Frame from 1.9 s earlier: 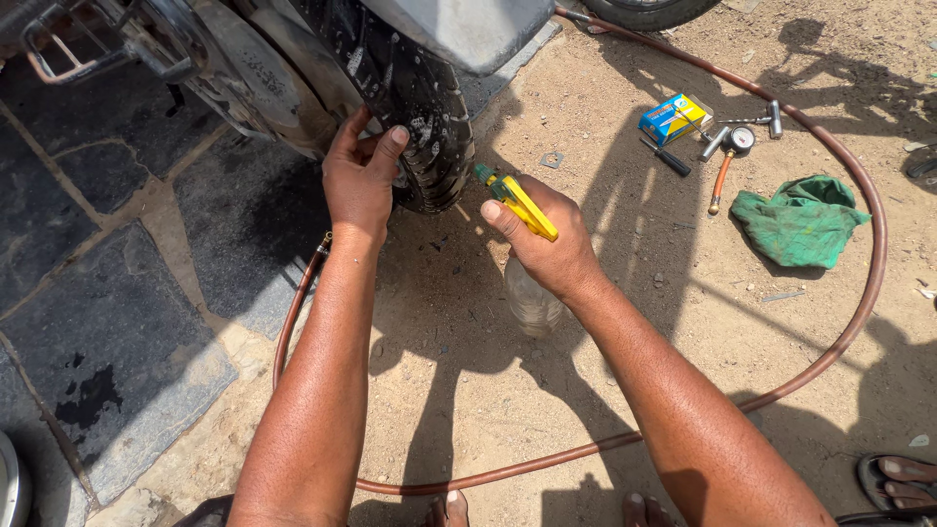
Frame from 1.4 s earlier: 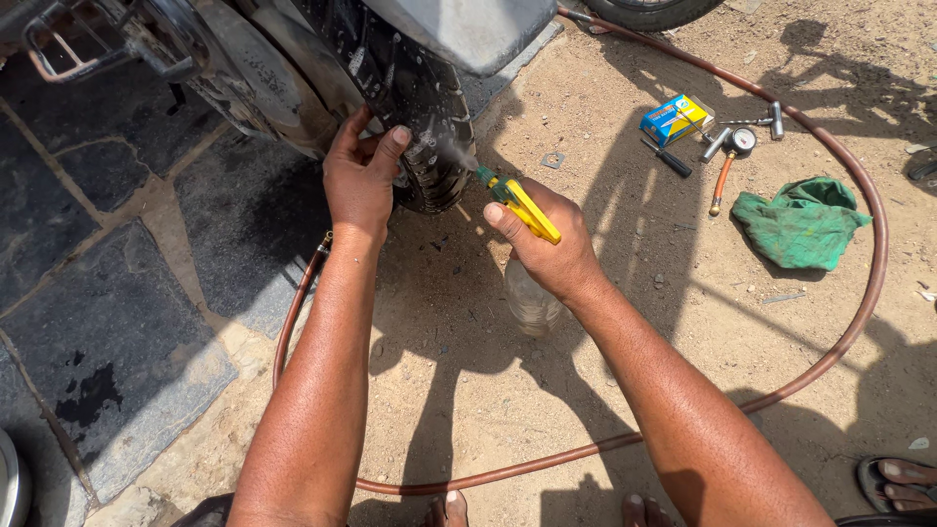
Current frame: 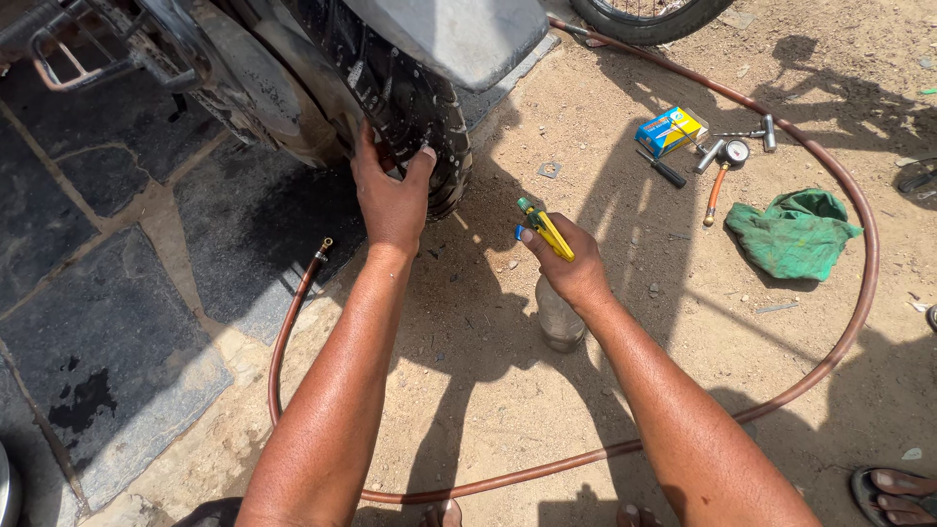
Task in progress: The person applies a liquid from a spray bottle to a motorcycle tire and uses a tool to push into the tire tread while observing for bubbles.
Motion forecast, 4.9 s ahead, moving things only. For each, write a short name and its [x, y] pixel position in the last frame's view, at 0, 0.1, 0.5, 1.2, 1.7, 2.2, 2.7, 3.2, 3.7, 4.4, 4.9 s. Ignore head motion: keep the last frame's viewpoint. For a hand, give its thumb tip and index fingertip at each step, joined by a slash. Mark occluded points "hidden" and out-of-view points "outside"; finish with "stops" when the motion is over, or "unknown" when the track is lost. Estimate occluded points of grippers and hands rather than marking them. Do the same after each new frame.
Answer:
left hand: [428, 152]/[367, 120] [428, 153]/[367, 121] [396, 154]/[371, 121] [396, 138]/[371, 118] [409, 150]/[379, 127] [424, 172]/[393, 145] [399, 142]/[374, 122] [367, 153]/[387, 167] [374, 152]/[399, 172] [286, 99]/[342, 117] [310, 141]/[351, 150]

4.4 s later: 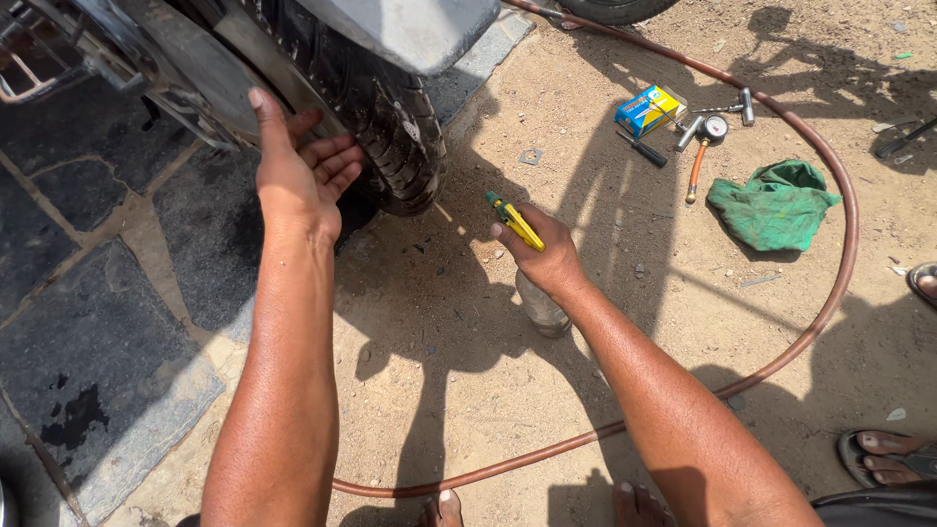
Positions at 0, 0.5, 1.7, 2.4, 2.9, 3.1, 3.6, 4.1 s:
clear spray bottle with yellow trigger: [537, 280] [510, 288] [509, 287] [484, 255] [519, 195] [535, 184] [582, 157] [689, 58]
motorcycle wheel with black tire: [363, 102] [369, 108] [364, 114] [350, 122] [364, 115] stops
left hand: [253, 101]/[316, 117] [285, 143]/[329, 150] [295, 124]/[345, 140] [279, 124]/[316, 135] [423, 265]/[430, 251] [434, 248]/[434, 250] [415, 252]/[406, 249] [411, 360]/[398, 356]
right hand: [491, 229]/[506, 227] [494, 227]/[508, 226] [487, 236]/[504, 230] [495, 188]/[504, 187] [613, 140]/[618, 141] [624, 150]/[633, 148] [628, 200]/[639, 192] [708, 99]/[728, 93]

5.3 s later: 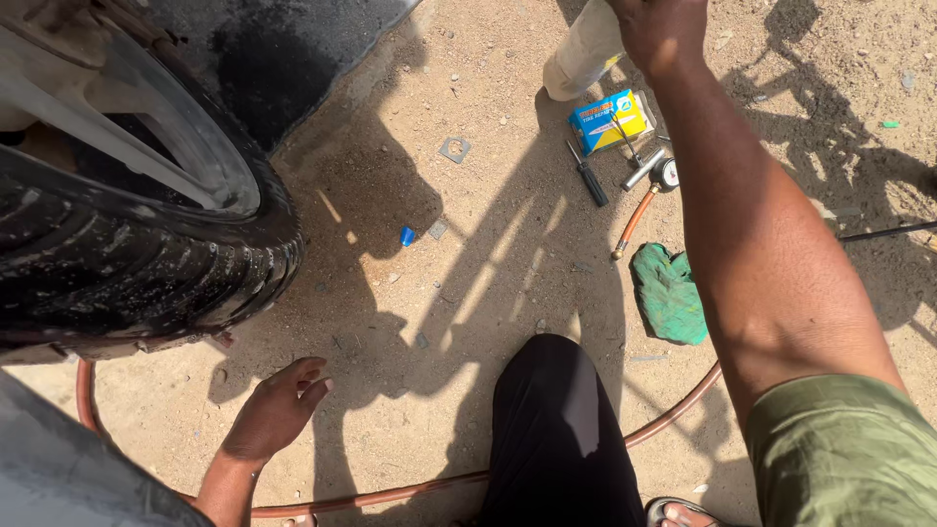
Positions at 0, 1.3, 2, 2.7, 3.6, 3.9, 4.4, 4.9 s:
motorcycle wheel with black tire: [146, 220] [146, 220] [146, 220] [146, 220] [178, 30] [241, 8] stops
left hand: [329, 383]/[321, 365] [298, 335]/[274, 305] [404, 343]/[348, 275] [284, 353]/[216, 295] [213, 364]/[108, 302] [277, 322]/[218, 277] [222, 309]/[174, 261] [285, 296]/[236, 248]

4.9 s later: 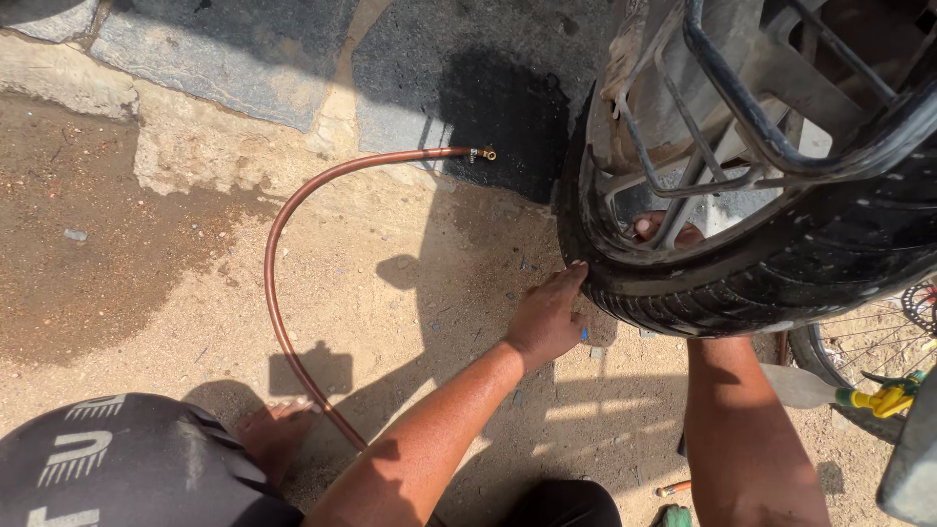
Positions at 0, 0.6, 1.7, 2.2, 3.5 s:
left hand: [581, 318]/[580, 264] [582, 316]/[580, 260] [587, 311]/[586, 251] [590, 309]/[590, 248] [312, 222]/[302, 219]
right hand: [647, 220]/[639, 221] [631, 214]/[632, 219] [642, 204]/[638, 206] [639, 205]/[639, 205] outside

